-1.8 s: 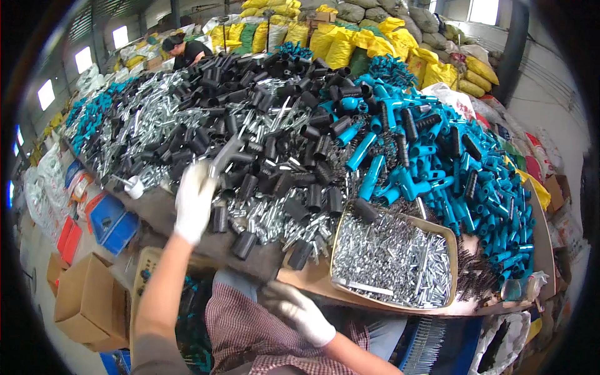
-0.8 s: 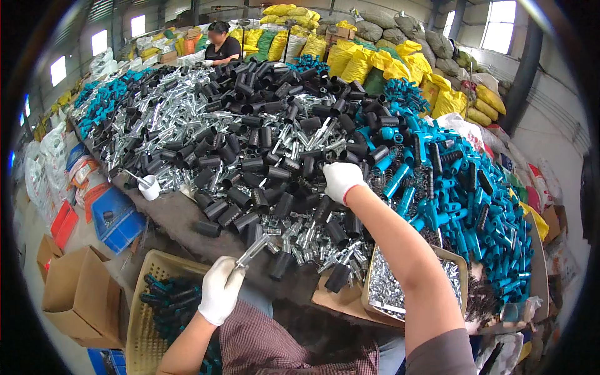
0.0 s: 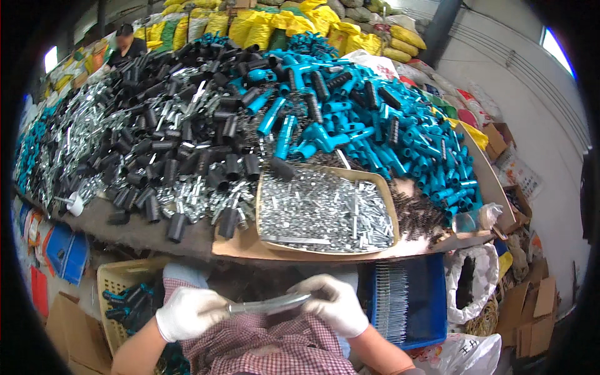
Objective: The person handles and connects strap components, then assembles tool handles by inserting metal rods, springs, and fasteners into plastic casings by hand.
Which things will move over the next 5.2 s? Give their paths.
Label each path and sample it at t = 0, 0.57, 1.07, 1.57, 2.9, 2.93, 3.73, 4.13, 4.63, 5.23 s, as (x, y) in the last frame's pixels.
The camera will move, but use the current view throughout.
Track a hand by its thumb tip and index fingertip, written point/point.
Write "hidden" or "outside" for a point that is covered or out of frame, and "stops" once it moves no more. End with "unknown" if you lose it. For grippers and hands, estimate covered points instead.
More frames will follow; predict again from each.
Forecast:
slotted cylindrical metal mechanism: (246, 308) (269, 318) (253, 312) (242, 280) (280, 326) (277, 326) (258, 292) (231, 294) (240, 310) (263, 325)
silver metal channel piece: (286, 301) (286, 316) (268, 311) (256, 281) (287, 325) (285, 325) (266, 283) (239, 284) (252, 305) (275, 322)
thin metal rod: hidden hidden hidden hidden hidden hidden (289, 306) (267, 316) (314, 297) (301, 316)
left hand: (227, 317)/(226, 310) (257, 327)/(252, 322) (275, 329)/(266, 300) (234, 288)/(205, 247) (277, 343)/(281, 325) (275, 340)/(276, 323) (261, 317)/(249, 287) (234, 311)/(222, 288) (240, 325)/(232, 304) (261, 338)/(260, 322)
right hand: (302, 307)/(300, 290) (297, 320)/(294, 305) (288, 301)/(273, 297) (332, 226)/(341, 219) (382, 320)/(383, 318) (382, 319)/(383, 317) (305, 310)/(300, 295) (271, 325)/(267, 312) (327, 300)/(324, 292) (291, 327)/(290, 315)

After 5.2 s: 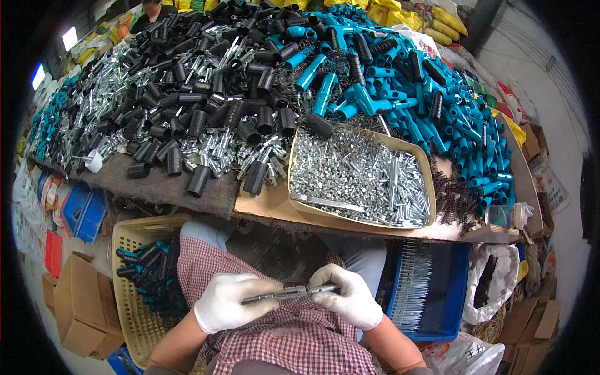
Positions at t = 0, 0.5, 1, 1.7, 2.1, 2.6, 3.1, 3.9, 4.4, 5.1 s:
slotted cylindrical metal mechanism: (279, 294) (278, 298) (279, 294) (282, 289) (288, 289) (293, 283) (295, 265) (293, 278) (260, 308) hidden
silver metal channel piece: (292, 292) (292, 296) (294, 292) (296, 285) (302, 286) (305, 280) (302, 263) (308, 275) hidden hidden
teal slotted plastic casing: hidden hidden hidden hidden hidden hidden hidden (360, 277) (295, 304) (289, 310)
left hand: (275, 308)/(276, 290) (276, 310)/(277, 293) (273, 307)/(272, 292) (278, 303)/(279, 285) (285, 301)/(286, 281) (296, 293)/(292, 279) (281, 272)/(282, 258) (288, 291)/(285, 268) (275, 323)/(278, 295) (297, 327)/(303, 297)
right hand: (309, 299)/(310, 285) (306, 302)/(311, 282) (320, 295)/(318, 274) (316, 282)/(312, 270) (323, 273)/(296, 275) (323, 268)/(299, 266) (448, 150)/(448, 151) (368, 291)/(367, 269) (305, 318)/(300, 295) (298, 310)/(286, 288)

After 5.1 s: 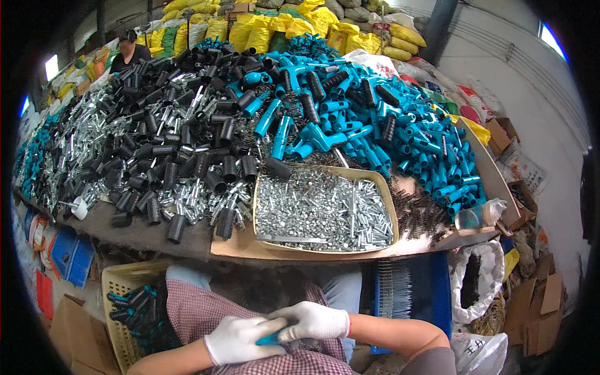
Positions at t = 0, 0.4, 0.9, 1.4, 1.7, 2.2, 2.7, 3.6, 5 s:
teal slotted plastic casing: (272, 337) (282, 309) (272, 311) (258, 321) (267, 318) (278, 331) (247, 331) (286, 307) (263, 333)
small silver pin: hidden hidden (329, 205) (265, 314) (275, 301) (228, 294) hidden hidden hidden
small silver pin: hidden hidden hidden hidden hidden hidden hidden (320, 208) (269, 331)
left hand: (282, 352)/(283, 324) (280, 330)/(276, 303) (269, 329)/(264, 303) (261, 336)/(254, 312) (263, 336)/(257, 313) (272, 346)/(267, 330) (244, 347)/(238, 330) (279, 327)/(276, 302) (270, 344)/(264, 327)
right hand: (280, 336)/(267, 318) (318, 209)/(320, 206) (326, 207)/(329, 203) (283, 312)/(275, 309) (288, 302)/(285, 295) (226, 287)/(224, 288) outside/(109, 364) (322, 210)/(322, 208) (280, 332)/(277, 328)

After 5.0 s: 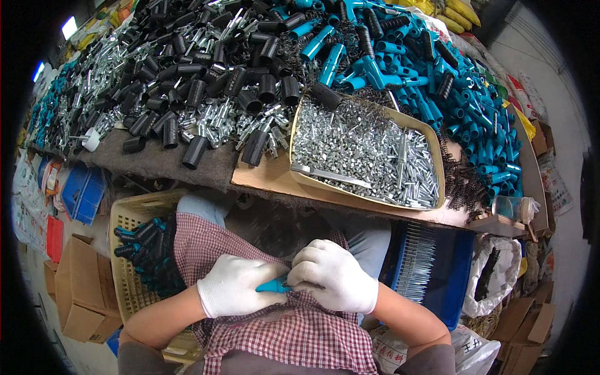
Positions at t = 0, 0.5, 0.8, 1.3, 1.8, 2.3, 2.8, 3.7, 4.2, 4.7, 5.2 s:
teal slotted plastic casing: (279, 285) (289, 283) (288, 282) (289, 269) (305, 213) (304, 200) (301, 205) (281, 249) (301, 255) (296, 249) (295, 259)
small silver pin: (287, 284) (296, 280) (294, 281) (306, 268) (312, 205) (314, 188) (312, 190) (273, 258) (299, 258) (298, 254) (296, 263)
flat silver metal bar: (403, 163) (403, 163) (403, 163) (403, 163) (398, 145) (397, 139) (367, 211) hidden hidden hidden (402, 163)
small metal fastener: hidden hidden hidden hidden hidden hidden hidden hidden hidden (364, 158) (325, 230)
left hand: (284, 299)/(280, 277) (281, 298)/(279, 278) (281, 298)/(280, 278) (279, 289)/(283, 261) (283, 254)/(292, 220) (293, 241)/(294, 204) (292, 257)/(286, 206) (262, 273)/(262, 235) (282, 274)/(289, 240) (277, 270)/(280, 241) (276, 274)/(287, 242)
right hand: (299, 287)/(297, 281) (298, 286)/(301, 268) (293, 296)/(293, 279) (294, 283)/(300, 266) (396, 168)/(406, 143) (405, 173)/(405, 150) (357, 235)/(360, 203) (354, 157)/(364, 150) (359, 165)/(365, 159) (366, 160)/(369, 153) (321, 230)/(328, 219)

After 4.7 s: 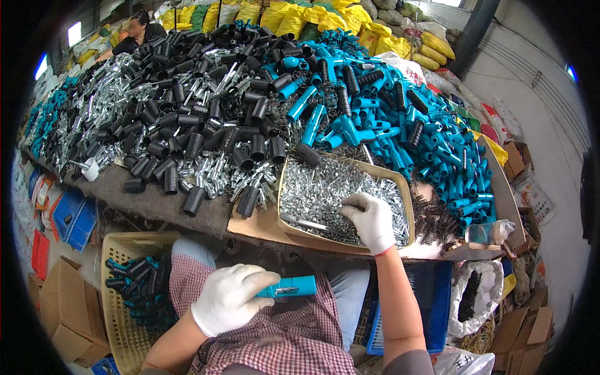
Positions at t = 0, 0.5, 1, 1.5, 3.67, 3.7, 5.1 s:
teal slotted plastic casing: (285, 287) (285, 295) (273, 301) (268, 305) (241, 269) (241, 268) (226, 266)
small silver pin: (287, 291) (286, 299) hidden hidden (243, 269) (243, 268) hidden
small metal fastener: (341, 208) (309, 270) hidden hidden hidden hidden hidden
left hand: (269, 305)/(272, 280) (269, 308)/(277, 281) (268, 312)/(281, 274) (272, 317)/(272, 277) (239, 297)/(231, 271) (239, 297)/(231, 270) (216, 282)/(229, 269)
right hand: (343, 210)/(346, 204) (306, 270)/(311, 262) (278, 307)/(280, 290) (286, 308)/(277, 292) (248, 280)/(253, 278) (248, 281)/(253, 277) (241, 264)/(240, 241)

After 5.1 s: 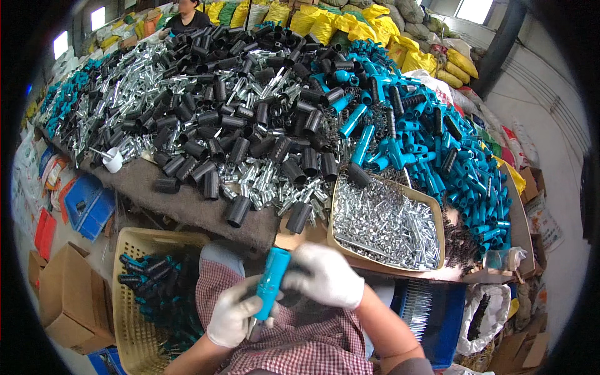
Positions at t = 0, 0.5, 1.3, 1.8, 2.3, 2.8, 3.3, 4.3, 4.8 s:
teal slotted plastic casing: (271, 282) (261, 280) (317, 305) (350, 304) (348, 308) (350, 285) (331, 282) (310, 297) (296, 327)
black plastic grip sleeve: (298, 217) (298, 226) (346, 266) (346, 309) (354, 309) (355, 285) (344, 281) (315, 296) (306, 327)
dark coil spring: hidden hidden hidden hidden (443, 235) (453, 217) (432, 233) (341, 284) hidden
teal pistol-grip handle: (397, 156) (397, 156) (397, 156) (397, 156) (397, 156) (397, 156) (397, 156) (389, 289) (362, 321)
left hand: (263, 299)/(271, 284) (250, 292)/(261, 280) (302, 320)/(306, 307) (344, 325)/(331, 295) (343, 325)/(352, 295) (351, 302)/(352, 268) (342, 303)/(344, 263) (317, 320)/(308, 279) (295, 345)/(302, 307)
right hand: (287, 280)/(287, 257) (296, 243)/(295, 213) (361, 274)/(340, 244) (355, 311)/(362, 283) (442, 234)/(449, 239) (452, 220)/(450, 218) (365, 275)/(357, 262) (404, 291)/(381, 271) (364, 338)/(349, 312)

